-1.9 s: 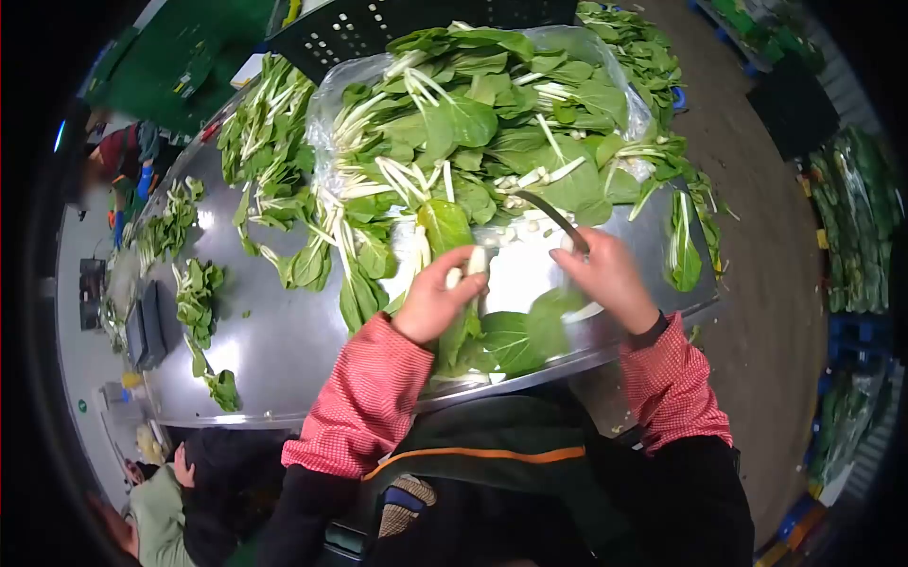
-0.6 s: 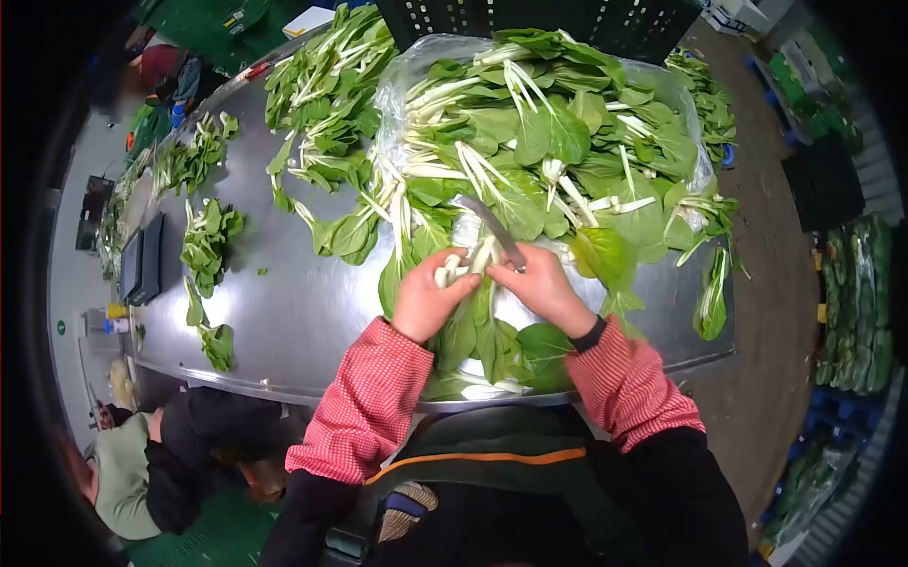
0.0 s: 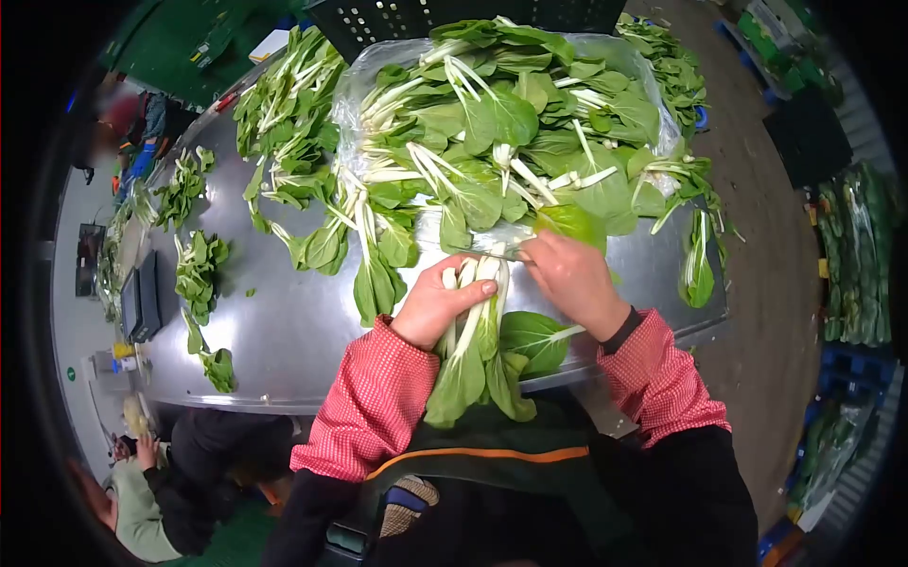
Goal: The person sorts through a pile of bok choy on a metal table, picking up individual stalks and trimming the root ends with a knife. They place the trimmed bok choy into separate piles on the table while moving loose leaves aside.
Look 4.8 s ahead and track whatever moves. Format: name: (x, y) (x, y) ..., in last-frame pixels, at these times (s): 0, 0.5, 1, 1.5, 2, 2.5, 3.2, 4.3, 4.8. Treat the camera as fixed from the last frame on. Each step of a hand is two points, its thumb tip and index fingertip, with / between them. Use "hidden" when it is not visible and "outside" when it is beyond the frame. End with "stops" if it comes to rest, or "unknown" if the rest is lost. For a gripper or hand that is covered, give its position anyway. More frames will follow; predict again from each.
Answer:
curved knife: (508, 249) (533, 209) (517, 210) (424, 246) (362, 237) (405, 259) (445, 241) (427, 159) (484, 131)
slender bok choy: (451, 319) (447, 319) (406, 322) (320, 329) (280, 336) stops
leafy bok choy: (480, 333) (459, 326) (417, 320) (329, 340) (291, 347) stops
long-stemmed bok choy: (373, 272) (373, 272) (373, 272) (373, 272) (377, 283) (391, 320) (426, 334) (344, 300) (285, 316)
pale-leaved bok choy: (457, 184) (457, 184) (457, 184) (457, 184) (457, 184) (457, 184) (457, 184) (467, 185) (713, 218)
left hand: (494, 288)/(491, 268) (484, 272)/(466, 234) (392, 250)/(407, 231) (309, 295)/(298, 275) (327, 288)/(325, 276) (402, 290)/(412, 281) (441, 308)/(425, 263) (352, 276)/(352, 284) (294, 307)/(266, 289)
right hand: (530, 262)/(532, 256) (521, 256)/(526, 247) (515, 245)/(528, 237) (435, 271)/(442, 259) (366, 267)/(382, 253) (424, 268)/(431, 263) (445, 283)/(449, 276) (438, 186)/(450, 184) (515, 263)/(534, 221)

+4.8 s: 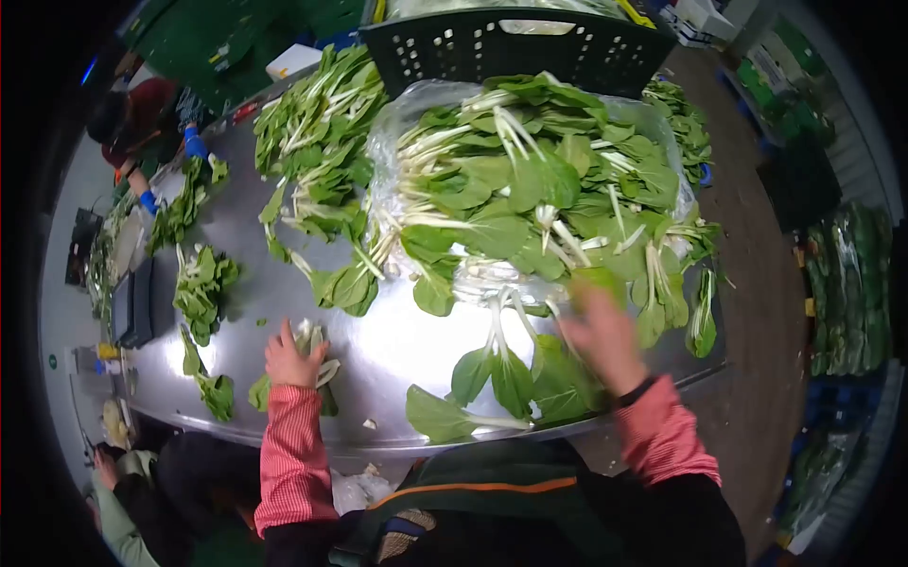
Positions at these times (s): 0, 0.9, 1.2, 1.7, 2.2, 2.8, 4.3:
curved knife: (534, 192) (632, 163) (587, 136) (675, 273) (652, 269) (604, 260) (535, 309)
thick-stemmed bok choy: hidden hidden (599, 170) (617, 291) (606, 285) (562, 306) (528, 372)
left hand: (320, 346)/(291, 325) (536, 290)/(534, 269) (539, 299)/(539, 279) (497, 316)/(496, 300) (507, 346)/(506, 329) (526, 344)/(515, 299) (540, 357)/(529, 309)
right hand: (564, 323)/(582, 285) (631, 180)/(642, 178) (576, 161)/(581, 169) (672, 295)/(683, 282) (590, 318)/(593, 313) (565, 303)/(562, 304) (547, 340)/(548, 320)

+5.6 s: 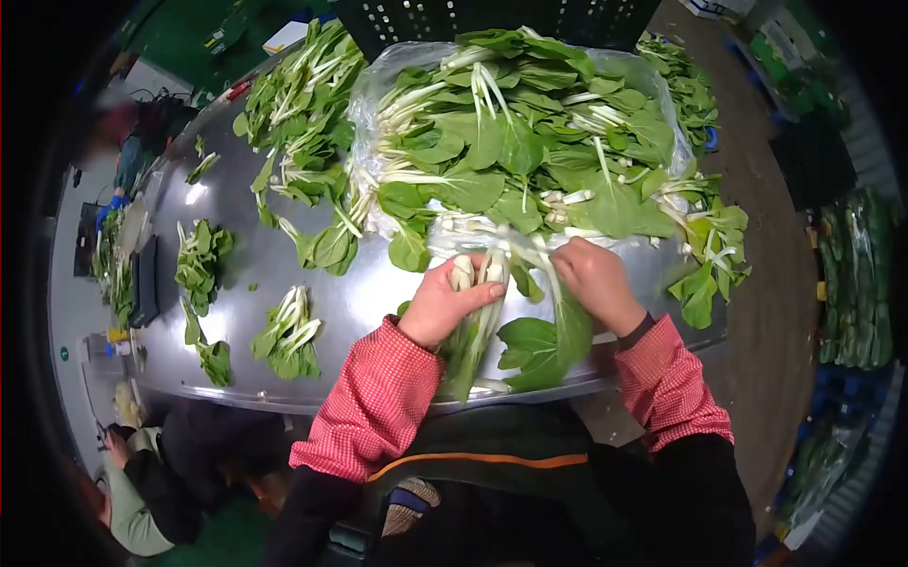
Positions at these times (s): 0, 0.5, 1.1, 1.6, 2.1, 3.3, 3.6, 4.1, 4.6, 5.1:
curved knife: hidden (533, 227) hidden hidden (427, 255) (453, 195) (458, 183) (526, 227) (503, 243) (487, 253)
thick-stemmed bok choy: (475, 319) (431, 289) (290, 308) (296, 347) stops
white-stemmed bok choy: hidden hidden (428, 179) (383, 195) (405, 299) (400, 308) (386, 294) (415, 281) (420, 315) (428, 323)
small bok choy: hidden hidden hidden hidden (438, 202) (476, 199) (473, 228) (486, 278) (457, 318) (449, 352)
left hand: (497, 285)/(497, 265) (453, 290)/(444, 270) (294, 288)/(272, 252) (345, 290)/(333, 271) (408, 282)/(414, 266) (413, 288)/(415, 282) (400, 263)/(407, 257) (443, 258)/(429, 224) (448, 288)/(453, 272) (453, 304)/(462, 293)
right hand: (550, 267)/(555, 256) (518, 275)/(520, 285) (426, 191)/(433, 188) (406, 196)/(408, 190) (443, 272)/(445, 265) (472, 209)/(485, 199) (466, 211)/(475, 206) (501, 284)/(487, 290) (513, 268)/(517, 256) (494, 293)/(493, 295)

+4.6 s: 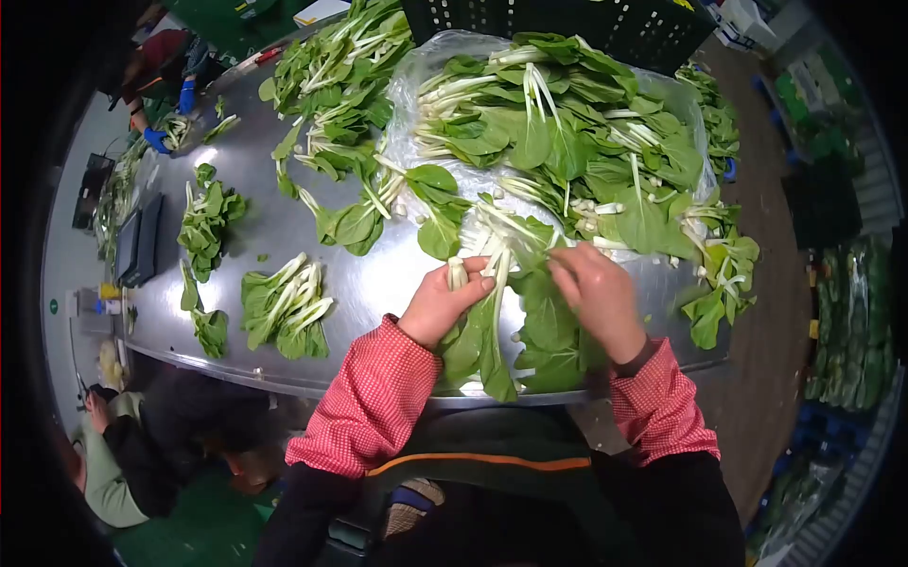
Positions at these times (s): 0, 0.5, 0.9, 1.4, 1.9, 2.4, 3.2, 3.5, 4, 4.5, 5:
curved knife: (551, 243) (527, 252) (501, 251) (475, 278) (523, 276) (500, 274) (508, 179) (498, 233) (562, 191) (524, 102) (503, 234)
white-stemmed bok choy: (457, 305) (462, 314) (450, 309) (454, 302) (449, 320) (426, 333) (423, 275) (451, 293) (456, 314) (420, 284) (436, 281)
small bok choy: (492, 312) (478, 346) (481, 327) (473, 333) (464, 347) (439, 352) hidden hidden hidden hidden hidden
broad-leaved bok choy: hidden hidden hidden hidden hidden hidden (476, 260) (474, 311) (474, 334) (435, 306) (445, 313)
bok choy with splayed stems: (546, 128) (546, 128) (546, 128) (546, 128) (546, 128) (546, 128) (546, 128) (546, 128) (546, 128) (512, 128) (470, 284)
left hand: (490, 281)/(494, 266) (490, 298)/(497, 288) (476, 292)/(476, 284) (477, 293)/(478, 286) (474, 291)/(481, 292) (446, 311)/(456, 306) (448, 244)/(446, 220) (484, 273)/(485, 261) (481, 301)/(465, 265) (448, 259)/(447, 243) (468, 249)/(472, 245)
right hand: (557, 269)/(562, 258) (530, 291)/(526, 294) (502, 281)/(508, 285) (480, 309)/(492, 303) (536, 291)/(541, 284) (507, 308)/(517, 299) (491, 226)/(493, 225) (515, 260)/(518, 254) (561, 220)/(575, 219) (524, 129)/(531, 124) (519, 252)/(522, 238)

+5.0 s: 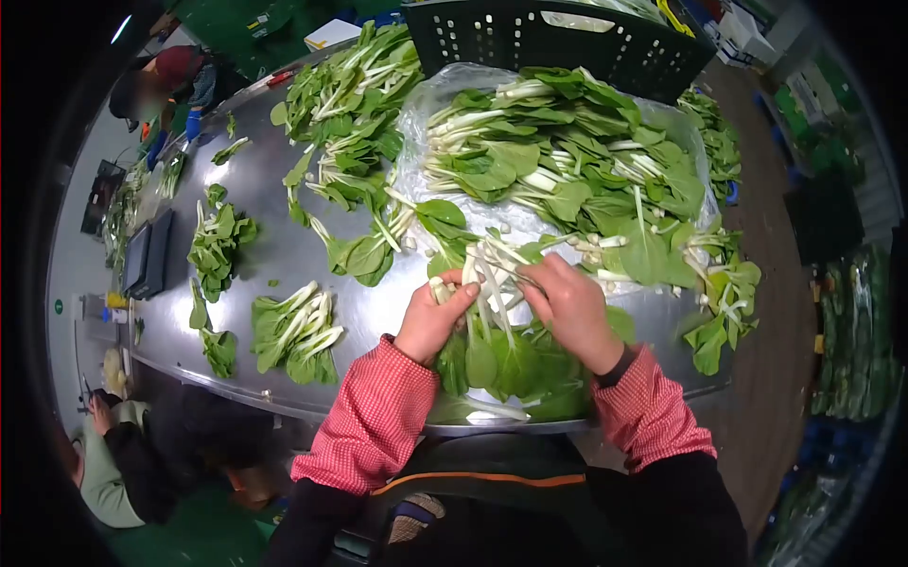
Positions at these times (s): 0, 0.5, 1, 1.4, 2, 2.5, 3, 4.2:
curved knife: (511, 272) (495, 275) (467, 262) (446, 252) (493, 244) (547, 236) (532, 286) (513, 305)
white-stemmed bok choy: (445, 315) (388, 324) (312, 319) (297, 330) stops
broad-leaved bok choy: (454, 347) (400, 348) (308, 329) hidden hidden hidden hidden hidden
bok choy with splayed stems: (478, 319) (407, 325) (313, 314) hidden hidden hidden hidden hidden
large bok choy: hidden hidden hidden (543, 189) (534, 196) (509, 299) (511, 364) (495, 364)
loose round green leaf: hidden hidden (481, 179) (450, 264) (480, 326) hidden hidden hidden
left hand: (476, 287)/(480, 282) (402, 306)/(406, 293) (322, 325)/(289, 295) (355, 315)/(342, 290) (418, 326)/(417, 307) (502, 281)/(501, 236) (534, 328)/(545, 316) (508, 339)/(516, 313)
right hand: (526, 290)/(528, 277) (503, 303)/(511, 301) (497, 187)/(496, 144) (467, 284)/(475, 269) (554, 198)/(556, 193) (535, 284)/(527, 285) (574, 292)/(574, 286) (550, 315)/(554, 305)

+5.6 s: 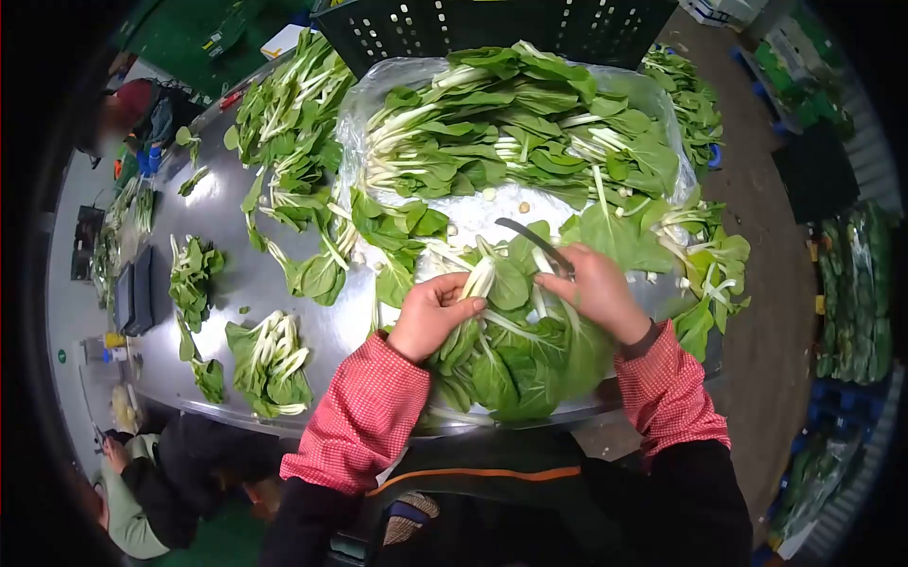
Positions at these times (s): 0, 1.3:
right hand: (542, 279)/(552, 260) (612, 200)/(617, 196)

